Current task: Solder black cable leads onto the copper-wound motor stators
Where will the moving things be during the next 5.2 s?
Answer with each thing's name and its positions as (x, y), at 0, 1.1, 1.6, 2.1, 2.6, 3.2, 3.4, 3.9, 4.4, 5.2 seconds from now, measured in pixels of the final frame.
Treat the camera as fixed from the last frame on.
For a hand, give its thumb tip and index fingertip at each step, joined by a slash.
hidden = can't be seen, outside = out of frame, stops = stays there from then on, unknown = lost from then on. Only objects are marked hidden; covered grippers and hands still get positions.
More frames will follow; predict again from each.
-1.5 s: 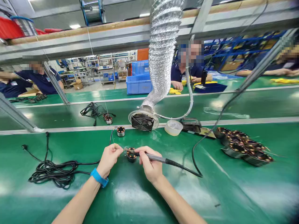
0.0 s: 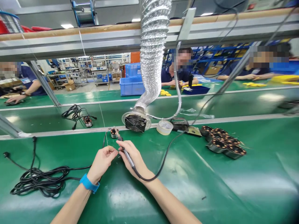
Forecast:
grey soldering iron: (128, 158) (150, 159) (147, 157) (152, 155) (143, 158) (127, 160) (127, 161) (128, 161) (134, 156) (151, 167)
right hand: (123, 151)/(116, 142) (138, 149)/(131, 156) (135, 148)/(129, 156) (139, 146)/(133, 153) (131, 148)/(126, 150) (122, 153)/(115, 145) (123, 154)/(115, 147) (123, 156)/(117, 148) (126, 154)/(125, 145) (136, 154)/(130, 162)

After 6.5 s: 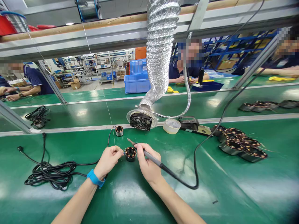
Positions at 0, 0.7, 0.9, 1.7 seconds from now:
grey soldering iron: (150, 157) (137, 152) (137, 152) (127, 154)
left hand: (125, 149)/(122, 156) (123, 155)/(118, 154) (123, 150)/(118, 153) (129, 155)/(123, 157)
right hand: (139, 146)/(134, 148) (129, 156)/(127, 142) (129, 157)/(126, 142) (126, 156)/(119, 146)

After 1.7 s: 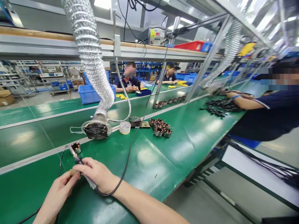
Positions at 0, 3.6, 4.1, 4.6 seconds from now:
grey soldering iron: (84, 173) (142, 120) stops
bundle of black power cables: hidden outside (20, 125) (20, 125)
left hand: (84, 174)/(79, 179) outside (76, 167)/(78, 157) (69, 168)/(74, 163)
right hand: (83, 176)/(71, 169) (127, 136)/(124, 136) (126, 138)/(123, 139) (125, 141)/(121, 142)

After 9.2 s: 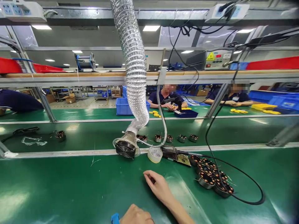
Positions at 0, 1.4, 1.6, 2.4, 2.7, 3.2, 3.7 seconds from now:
copper-wound motor stator: hidden hidden (105, 136) (105, 136) (105, 136) (101, 142) (97, 143)

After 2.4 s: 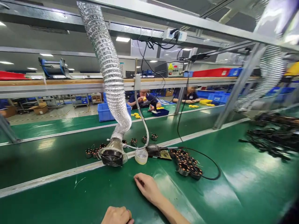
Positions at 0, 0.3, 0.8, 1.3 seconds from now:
copper-wound motor stator: (89, 152) (89, 152) (84, 157) (79, 160)

